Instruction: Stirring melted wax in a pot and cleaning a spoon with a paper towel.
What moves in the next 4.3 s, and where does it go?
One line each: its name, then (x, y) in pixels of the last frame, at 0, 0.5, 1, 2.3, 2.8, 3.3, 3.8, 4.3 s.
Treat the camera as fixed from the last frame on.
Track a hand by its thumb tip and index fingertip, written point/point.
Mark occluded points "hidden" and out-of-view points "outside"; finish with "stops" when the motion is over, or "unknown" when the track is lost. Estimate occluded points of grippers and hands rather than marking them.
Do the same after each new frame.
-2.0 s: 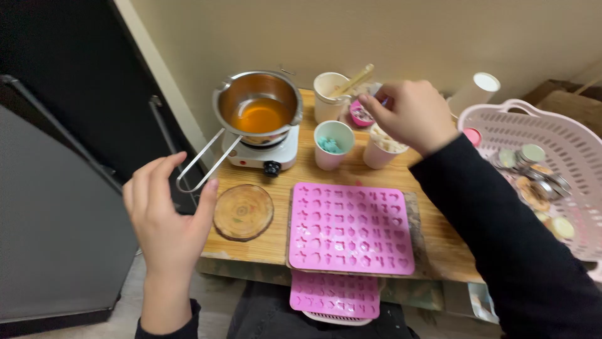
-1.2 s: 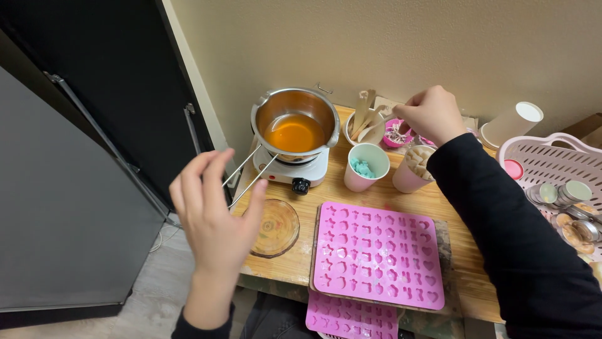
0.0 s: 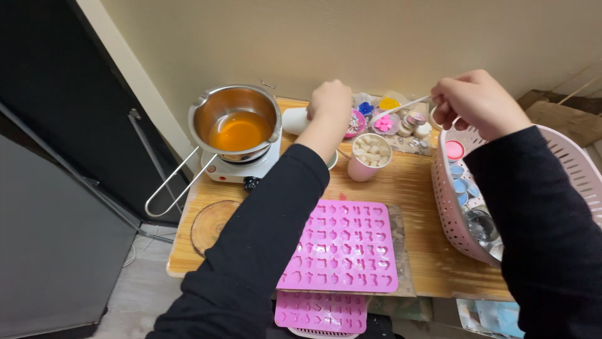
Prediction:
steel melting pot with wire handle: (235, 122) (235, 122) (235, 122) (220, 119) stops
small white plastic spoon: (401, 107) (419, 118) (390, 105) (234, 111) (235, 130) (248, 120) (248, 107) (246, 113)
white paper cup holding wooden sticks: (296, 121) (305, 124) (313, 127) stops
left hand: (334, 109)/(338, 105) (325, 90)/(325, 83) (326, 40)/(326, 35) (205, 172)/(186, 160) (202, 171)/(186, 160) (201, 172)/(184, 161) (196, 175)/(183, 162) (195, 176)/(182, 160)
right hand: (440, 89)/(438, 105) (455, 102)/(472, 116) (430, 99)/(425, 106) (252, 102)/(248, 98) (248, 112)/(245, 108) (265, 106)/(265, 102) (261, 96)/(267, 93) (258, 98)/(266, 97)

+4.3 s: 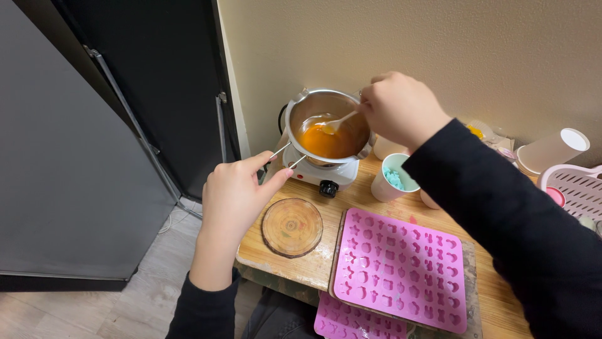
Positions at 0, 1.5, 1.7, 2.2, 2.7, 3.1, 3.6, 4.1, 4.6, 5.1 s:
small white plastic spoon: (342, 120) (347, 123) (341, 139) (338, 141) (341, 130) (348, 113) (355, 114) stops
left hand: (289, 172)/(276, 153) (291, 175)/(272, 154) (291, 175)/(272, 154) (291, 175)/(272, 155) (293, 173)/(275, 154) (274, 161)/(234, 139) (341, 198)/(317, 196) (330, 187)/(315, 199) (333, 187)/(315, 197) (336, 193)/(314, 195)
right hand: (360, 109)/(367, 108) (368, 110)/(377, 108) (364, 124)/(368, 118) (358, 122)/(361, 119) (365, 116)/(368, 111) (375, 109)/(381, 108) (380, 112)/(390, 112) (383, 115)/(395, 114) stops

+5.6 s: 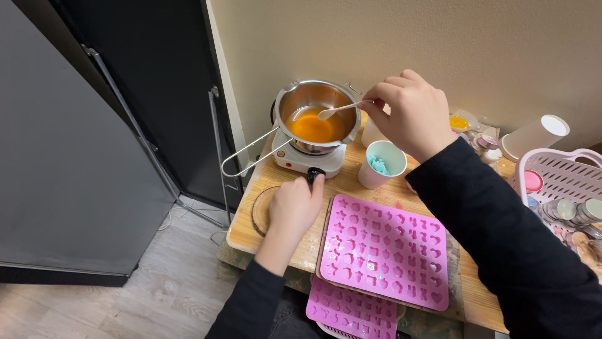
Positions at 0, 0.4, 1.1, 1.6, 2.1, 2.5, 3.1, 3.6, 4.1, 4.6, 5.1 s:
steel melting pot with wire handle: (317, 115) (317, 115) (317, 115) (313, 112) (283, 161) (266, 200) stops
small white plastic spoon: (339, 109) (337, 111) (333, 114) (334, 107) (315, 159) (292, 206) (277, 224) (283, 227) (282, 211) (280, 213) (270, 219)
left hand: (321, 177)/(306, 197) (336, 234)/(316, 235) (297, 169)/(279, 159) (265, 155)/(259, 153) (228, 224)/(215, 224) (220, 266)/(203, 272) (243, 266)/(204, 280) stops
right hand: (363, 105)/(371, 104) (362, 106)/(371, 106) (351, 105)/(360, 103) (361, 100)/(371, 101) (352, 162)/(364, 160) (324, 213)/(332, 209) (301, 226)/(309, 224) (308, 229)/(316, 227) (303, 218)/(311, 219) (304, 223)/(314, 227) (296, 232)/(305, 235)

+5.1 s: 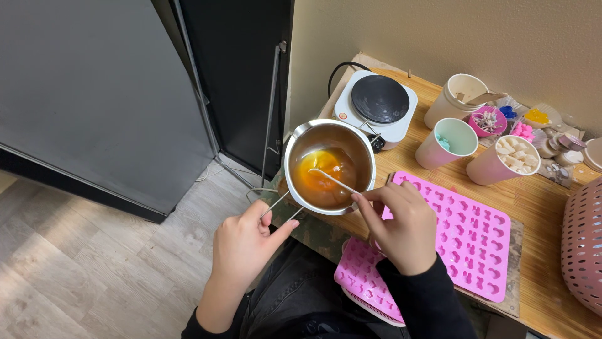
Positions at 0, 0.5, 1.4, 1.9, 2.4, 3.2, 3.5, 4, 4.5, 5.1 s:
steel melting pot with wire handle: (329, 167) (330, 167) (331, 166) (331, 166) (331, 166) (326, 165) (321, 164) (312, 161) (312, 161) (298, 156)
small white plastic spoon: (334, 181) (349, 181) (349, 179) (357, 177) (357, 187) (360, 176) (351, 182) (343, 183) (351, 182) (343, 172)
left hand: (294, 223)/(261, 230) (294, 224)/(262, 230) (295, 224)/(262, 231) (295, 223)/(263, 231) (295, 223)/(264, 229) (291, 222)/(258, 230) (287, 227)/(254, 233) (279, 228)/(246, 237) (279, 225)/(248, 234) (271, 221)/(237, 233)
right hand: (358, 198)/(366, 203) (371, 197)/(380, 202) (384, 193)/(391, 195) (396, 192)/(398, 183) (400, 201)/(402, 190) (401, 191)/(400, 183) (386, 179)/(389, 174) (377, 189)/(378, 184) (385, 203)/(387, 195) (375, 197)/(376, 193)

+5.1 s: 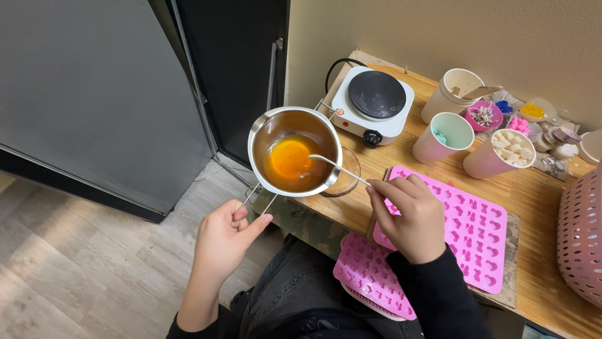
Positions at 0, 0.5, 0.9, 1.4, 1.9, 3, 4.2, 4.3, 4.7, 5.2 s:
steel melting pot with wire handle: (294, 152) (279, 148) (266, 146) (286, 157) (322, 161) (345, 171) stops
small white plastic spoon: (339, 168) (324, 166) (321, 166) (335, 184) (374, 175) (370, 192) (351, 191) (353, 181) (351, 193) (351, 194)
round wood slice coaster: (344, 173) (344, 173) (328, 169) (341, 189) (350, 203) hidden hidden hidden hidden hidden
left hand: (268, 217)/(234, 229) (255, 213)/(222, 227) (245, 211)/(216, 227) (257, 222)/(223, 233) (284, 226)/(250, 231) (307, 229)/(273, 237) (305, 229)/(279, 235) (305, 229)/(288, 224) (307, 233)/(297, 236) (308, 237)/(302, 241)
right hand: (371, 192)/(372, 187) (359, 178)/(362, 175) (350, 177)/(354, 177) (365, 200)/(369, 199) (412, 197)/(411, 195) (397, 201)/(401, 204) (381, 203)/(385, 201) (382, 194)/(386, 192) (386, 201)/(390, 197) (383, 200)/(386, 198)

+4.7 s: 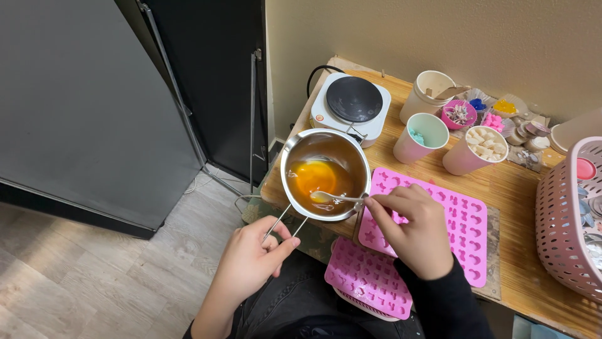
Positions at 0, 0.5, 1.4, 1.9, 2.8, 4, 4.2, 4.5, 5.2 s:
small white plastic spoon: (336, 198) (336, 199) (344, 197) (340, 198) (356, 199) (350, 199) (351, 193) (351, 192) (356, 192)
left hand: (295, 240)/(285, 243) (296, 244)/(291, 248) (297, 245)/(289, 252) (297, 246)/(290, 252) (301, 247)/(292, 252) (304, 249)/(294, 254) (304, 248)/(293, 254) (303, 247)/(292, 252) (301, 243)/(295, 251)
right hand: (370, 203)/(373, 200) (366, 203)/(370, 200) (372, 199)/(376, 199) (371, 198)/(375, 197) (390, 193)/(395, 198) (390, 191)/(387, 206) (393, 192)/(387, 201) (392, 202)/(390, 195) (397, 209)/(397, 198)

